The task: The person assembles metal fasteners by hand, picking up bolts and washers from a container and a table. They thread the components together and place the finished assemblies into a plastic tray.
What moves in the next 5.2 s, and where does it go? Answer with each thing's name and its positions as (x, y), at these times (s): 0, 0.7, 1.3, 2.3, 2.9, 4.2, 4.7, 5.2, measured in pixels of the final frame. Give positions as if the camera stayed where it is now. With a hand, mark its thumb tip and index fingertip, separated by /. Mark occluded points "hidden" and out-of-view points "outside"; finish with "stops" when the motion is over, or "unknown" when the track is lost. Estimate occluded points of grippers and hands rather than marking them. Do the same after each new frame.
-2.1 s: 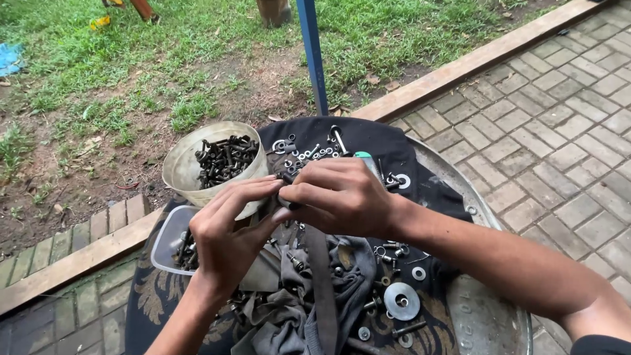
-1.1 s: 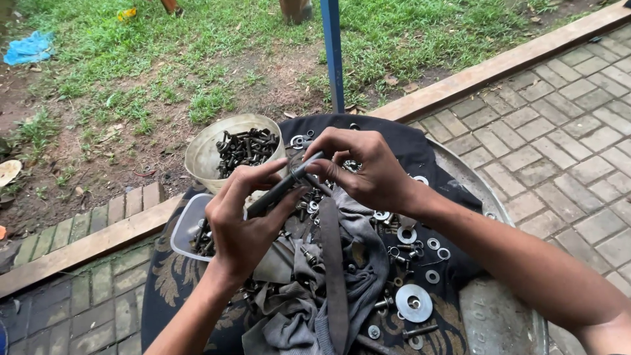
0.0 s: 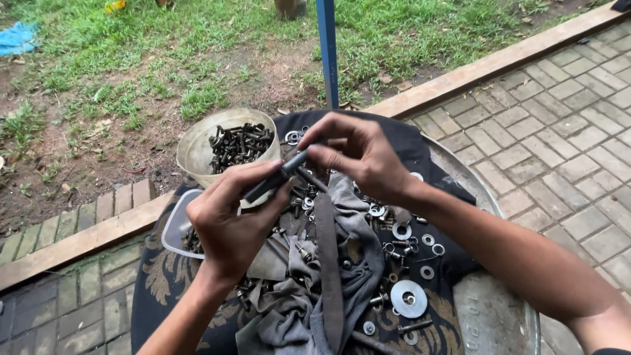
dark metal rod with a ring collar: (279, 176) (283, 171) (274, 185) (277, 165) (276, 166) (276, 170) (289, 171) (312, 140)
left hand: (294, 176)/(280, 165) (288, 181)/(276, 170) (293, 185)/(284, 172) (280, 181)/(264, 163) (279, 181)/(263, 163) (292, 182)/(279, 159) (294, 184)/(288, 167) (285, 176)/(296, 154)
right hand: (307, 151)/(297, 143) (315, 142)/(303, 135) (303, 162)/(293, 155) (327, 125)/(322, 120) (334, 120)/(328, 113) (298, 194)/(308, 117) (281, 220)/(287, 144) (298, 188)/(317, 97)

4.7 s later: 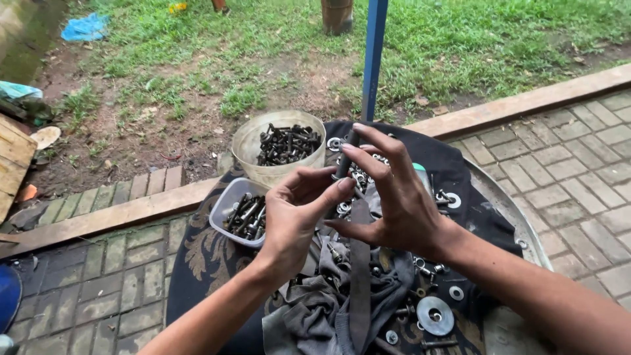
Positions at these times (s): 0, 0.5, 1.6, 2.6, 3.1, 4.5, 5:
dark metal rod with a ring collar: (341, 175) (370, 149) (393, 172) (340, 248) (340, 256) (345, 245) (354, 218)
left hand: (346, 187)/(338, 171) (338, 178)/(347, 161) (339, 209)/(333, 190) (331, 213)/(329, 204) (329, 211)/(328, 206) (337, 221)/(333, 210) (337, 219)/(331, 208)
right hand: (325, 220)/(348, 148) (348, 191)/(382, 110) (407, 240)/(395, 128) (347, 316)/(342, 214) (345, 325)/(340, 221) (349, 311)/(350, 207) (352, 281)/(365, 180)

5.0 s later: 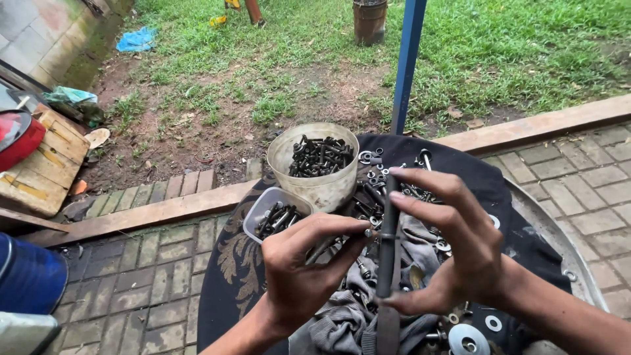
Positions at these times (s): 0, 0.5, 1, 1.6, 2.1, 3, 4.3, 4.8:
dark metal rod with a ring collar: (387, 236) (374, 265) (393, 230) (374, 257) (382, 231) (376, 216) (370, 219) (369, 220)
left hand: (370, 236)/(365, 225) (369, 236)/(365, 226) (368, 229)/(360, 217) (370, 235)/(363, 227) (368, 229)/(361, 215) (373, 230)/(359, 232) (356, 207)/(357, 194) (356, 208)/(356, 193)
right hand: (383, 300)/(401, 198) (373, 327)/(378, 231) (390, 297)/(403, 189) (371, 322)/(380, 223) (377, 293)/(390, 199) (407, 215)/(372, 203) (369, 271)/(365, 193) (368, 271)/(363, 193)

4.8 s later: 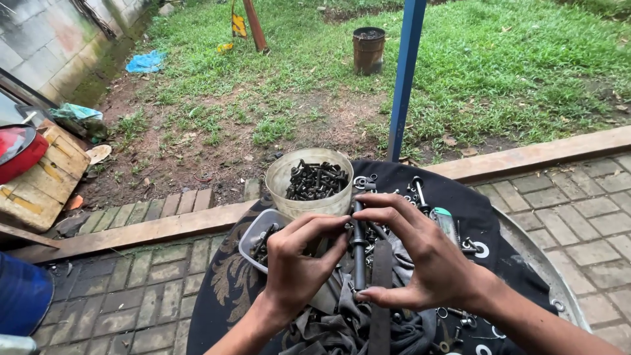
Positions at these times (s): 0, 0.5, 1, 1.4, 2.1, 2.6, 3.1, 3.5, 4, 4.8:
dark metal rod with a ring collar: (359, 245) (359, 247) (358, 247) (358, 248) (358, 246) (363, 244) (366, 247) (366, 243) (360, 242) (371, 238)
left hand: (347, 233)/(347, 218) (349, 233)/(349, 220) (350, 233)/(350, 223) (353, 237)/(351, 229) (357, 243)/(351, 233) (361, 246)/(362, 228) (363, 251)/(364, 238) (361, 246)/(366, 234) (357, 245)/(360, 231) (351, 236)/(349, 221)
right hand: (358, 295)/(354, 218) (359, 296)/(355, 219) (359, 296)/(355, 219) (358, 299)/(356, 223) (360, 297)/(359, 220) (359, 289)/(367, 223) (362, 284)/(366, 218) outside (356, 285)/(367, 223) (369, 278)/(359, 213)

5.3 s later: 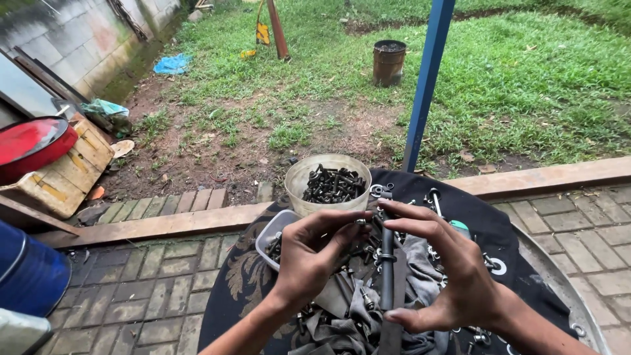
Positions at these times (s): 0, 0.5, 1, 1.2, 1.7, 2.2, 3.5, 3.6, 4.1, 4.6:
dark metal rod with a ring collar: (387, 258) (389, 268) (386, 270) (386, 272) (385, 270) (382, 274) (378, 269) (377, 270) (376, 267) (377, 272)
left hand: (358, 227)/(363, 212) (351, 228)/(359, 222) (367, 240)/(371, 228) (369, 242)/(372, 231) (371, 241)/(373, 231) (374, 246)/(374, 236) (373, 249)/(369, 233) (373, 249)/(369, 235) (370, 249)/(360, 242) (373, 252)/(365, 250)
right hand: (385, 318)/(389, 224) (392, 333)/(395, 232) (390, 335)/(395, 237) (391, 340)/(393, 240) (387, 337)/(392, 238) (388, 341)/(388, 243) (379, 331)/(383, 241) (380, 332)/(381, 243) (379, 326)/(380, 237) (376, 333)/(385, 239)

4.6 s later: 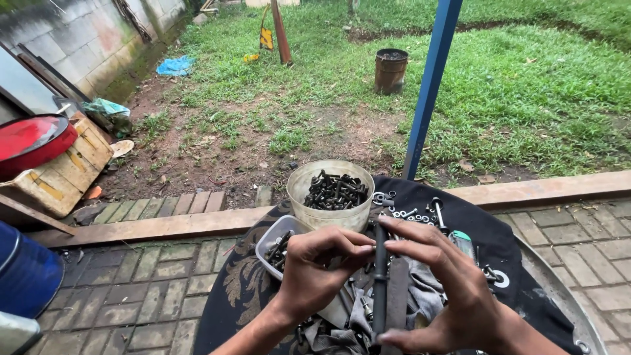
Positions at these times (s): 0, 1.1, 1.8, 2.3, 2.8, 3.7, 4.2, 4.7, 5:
dark metal rod with a ring collar: (381, 278) (385, 269) (379, 284) (376, 287) (388, 267) (384, 275) (394, 269) (388, 284) (392, 292)
left hand: (376, 258)/(368, 255) (377, 260)/(370, 254) (373, 260)/(363, 244) (374, 258)/(357, 247) (368, 248)/(357, 234) (372, 253)/(364, 241) (374, 255)/(362, 238) (383, 266)/(371, 258) (383, 274)/(368, 263)
right hand: (378, 341)/(389, 245) (378, 335)/(405, 242) (373, 348)/(399, 257) (373, 351)/(398, 259) (384, 332)/(418, 237) (380, 339)/(407, 246) (386, 335)/(421, 241) (381, 351)/(410, 256) outside/(424, 267)

